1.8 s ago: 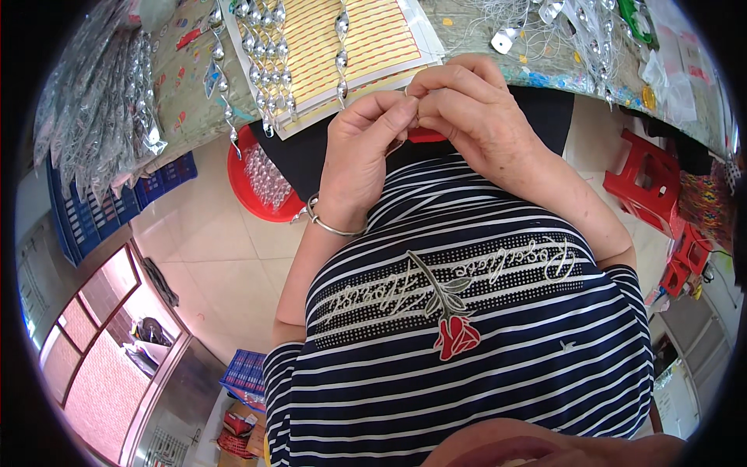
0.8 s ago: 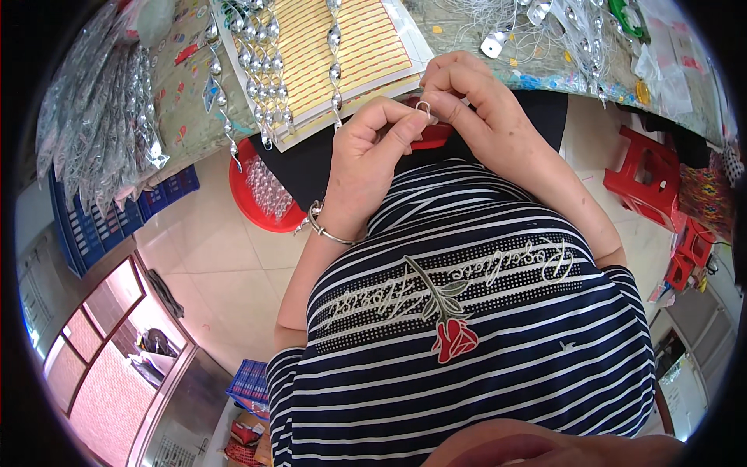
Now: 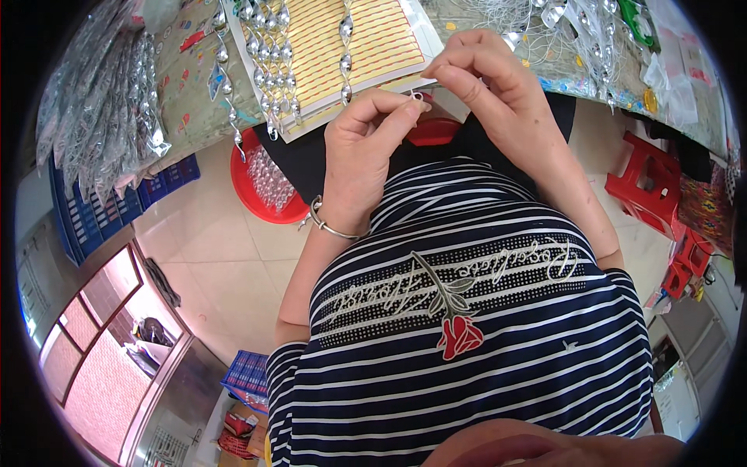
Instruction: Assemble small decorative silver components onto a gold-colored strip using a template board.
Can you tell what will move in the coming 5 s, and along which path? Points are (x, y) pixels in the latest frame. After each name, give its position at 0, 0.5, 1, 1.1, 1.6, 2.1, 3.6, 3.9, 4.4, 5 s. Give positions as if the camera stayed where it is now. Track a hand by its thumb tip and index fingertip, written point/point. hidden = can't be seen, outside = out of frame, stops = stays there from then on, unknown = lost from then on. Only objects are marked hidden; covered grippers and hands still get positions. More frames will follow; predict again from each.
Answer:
silver twisted spiral rod: hidden hidden hidden hidden hidden hidden hidden (418, 145) (303, 80) (228, 47)
thin silver string: (417, 93) (416, 99) (421, 100) (418, 102) (424, 100) (421, 105) (462, 98) (469, 101) hidden hidden
left hand: (415, 110)/(419, 107) (416, 111)/(416, 110) (419, 116)/(416, 111) (418, 117)/(417, 111) (418, 112)/(422, 108) (423, 117)/(424, 112) (430, 139)/(439, 129) (436, 160)/(446, 129) (312, 122)/(313, 104) (220, 58)/(212, 46)
right hand: (444, 81)/(435, 77) (439, 105)/(435, 90) (441, 109)/(440, 100) (439, 111)/(438, 101) (437, 103)/(431, 101) (433, 104)/(423, 102) (542, 7)/(533, 20) outside outside (487, 60)/(469, 50)

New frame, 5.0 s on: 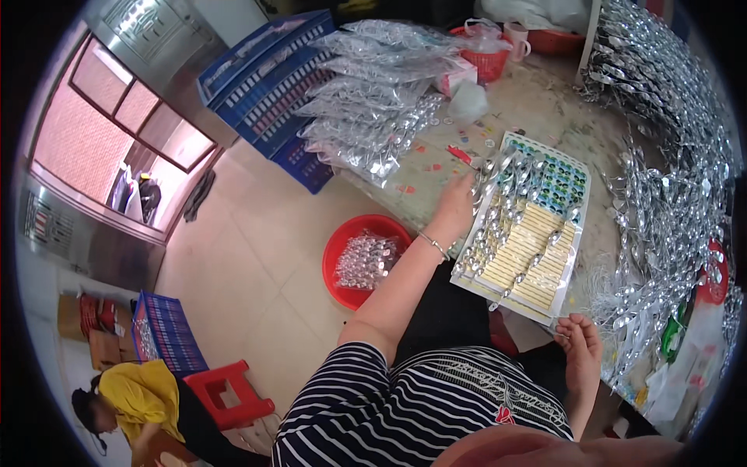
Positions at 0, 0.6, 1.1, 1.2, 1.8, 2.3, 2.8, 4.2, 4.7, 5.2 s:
silver twisted spiral rod: hidden hidden (651, 279) (649, 277) (625, 296) (588, 321) (596, 256) (522, 303) (522, 314) (529, 318)
thin silver string: hidden hidden hidden hidden hidden hidden hidden (543, 324) (558, 334) (534, 336)
left hand: (470, 190)/(472, 175) (545, 255)/(555, 248) (516, 320)/(526, 324) (513, 321)/(523, 324) (518, 324)/(527, 327) (559, 313)/(574, 278) (578, 278)/(591, 253) (526, 324)/(534, 312) (526, 328)/(523, 329) (533, 333)/(529, 335)
right hand: (577, 326)/(573, 315) (601, 322)/(596, 311) (648, 275)/(653, 264) (654, 262)/(659, 252) unknown

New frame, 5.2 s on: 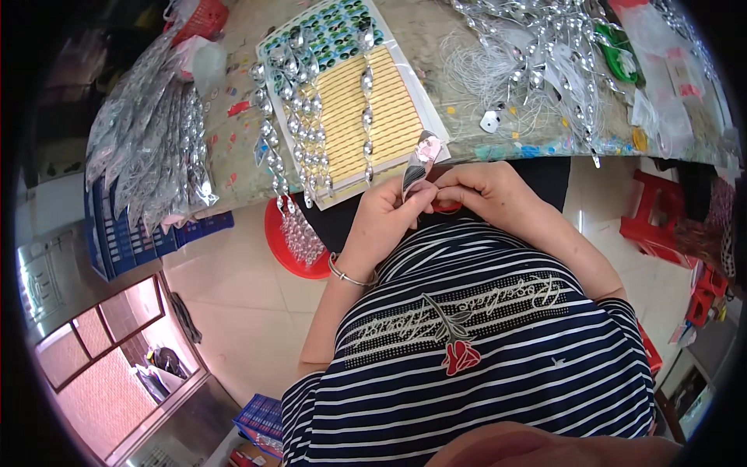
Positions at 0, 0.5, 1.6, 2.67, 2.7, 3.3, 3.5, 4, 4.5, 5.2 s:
silver twisted spiral rod: (413, 179) (411, 155) (407, 154) (410, 158) (410, 158) (416, 166) (418, 176) (415, 198) (425, 209) hidden
thin silver string: (437, 190) (451, 137) (431, 141) (425, 141) (424, 143) (425, 146) (425, 150) (423, 186) (428, 194) (441, 172)
left hand: (430, 191)/(432, 192) (406, 167)/(420, 159) (412, 173)/(408, 144) (414, 179)/(415, 155) (415, 180)/(415, 155) (422, 193)/(416, 147) (421, 198)/(423, 155) (421, 211)/(430, 182) (421, 202)/(429, 199) (412, 191)/(420, 182)
right hand: (446, 195)/(442, 191) (469, 132)/(457, 135) (441, 143)/(441, 138) (438, 146)/(439, 143) (437, 148)/(438, 144) (434, 157)/(435, 144) (430, 156)/(432, 141) (426, 167)/(425, 174) (436, 190)/(435, 186) (467, 160)/(466, 164)

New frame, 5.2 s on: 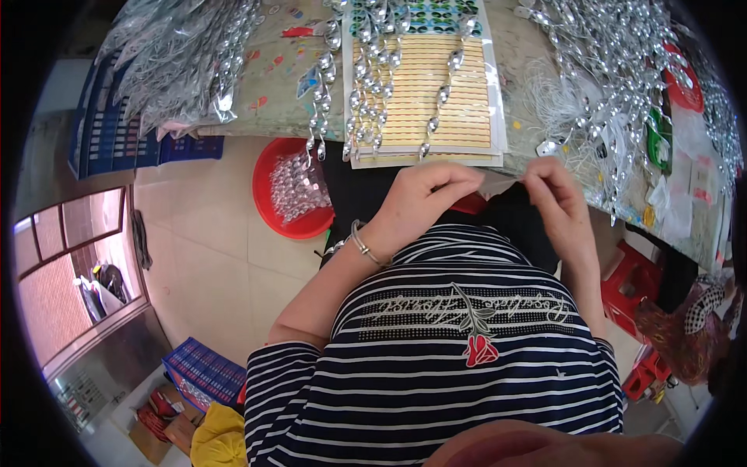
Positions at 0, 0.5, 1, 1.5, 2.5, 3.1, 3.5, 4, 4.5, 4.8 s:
thin silver string: (502, 180) (500, 178) (494, 177) (492, 171) (490, 191) (489, 178) (492, 180) (494, 184) (493, 186) (493, 191)
left hand: (469, 187)/(475, 181) (472, 190)/(478, 190) (484, 183)/(492, 184) (481, 181)/(488, 185) (485, 197)/(489, 207) (483, 179)/(488, 179) (481, 186)/(484, 187) (481, 192)/(485, 192) stops
right hand: (530, 179)/(526, 182) (525, 167)/(526, 167) (504, 173)/(503, 172) (515, 162)/(503, 164) (495, 185)/(489, 178) (501, 176)/(494, 173) (512, 176)/(497, 177) (511, 179)/(495, 180) (507, 182)/(499, 185) (503, 186)/(496, 188)

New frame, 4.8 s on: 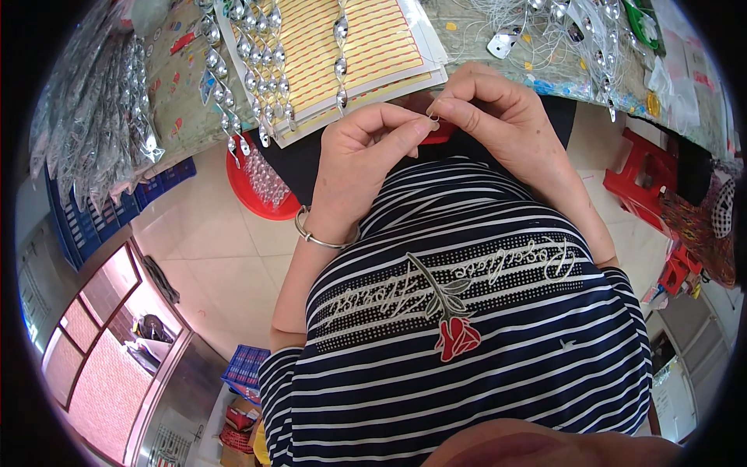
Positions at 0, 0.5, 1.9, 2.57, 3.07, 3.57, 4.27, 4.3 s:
thin silver string: (434, 118) (435, 113) (426, 115) (446, 106) (417, 108) (412, 113) stops
left hand: (423, 127)/(429, 123) (422, 128)/(431, 127) (418, 120)/(425, 122) (414, 124)/(418, 112) (409, 116)/(416, 112) (408, 114)/(415, 114) (416, 124)/(420, 124) (415, 123)/(419, 124)
right hand: (444, 109)/(437, 114) (443, 103)/(440, 108) (440, 121)/(428, 110) (476, 85)/(468, 95) (439, 125)/(434, 118) (432, 131)/(429, 124) (423, 103)/(418, 105) (423, 102)/(416, 104)

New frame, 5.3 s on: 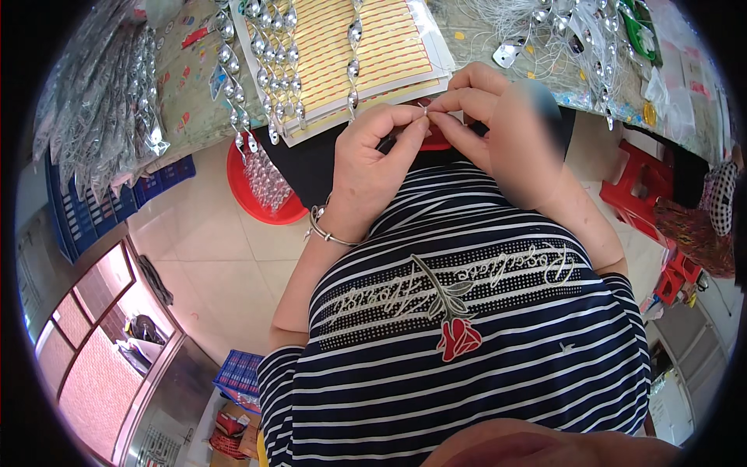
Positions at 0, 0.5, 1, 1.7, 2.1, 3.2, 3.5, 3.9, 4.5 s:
silver twisted spiral rod: hidden hidden hidden hidden hidden (411, 133) (392, 35) (341, 1) (340, 4)
left hand: (419, 126)/(424, 116) (416, 120)/(422, 120) (421, 121)/(424, 119) (426, 126)/(427, 122) (432, 129)/(437, 124) (392, 170)/(398, 150) (391, 77)/(395, 49) (346, 39)/(338, 9) (337, 54)/(335, 24)
right hand: (444, 119)/(441, 106) (440, 119)/(438, 117) (442, 131)/(435, 115) (444, 120)/(437, 110) (444, 99)/(435, 106) outside outside outside outside

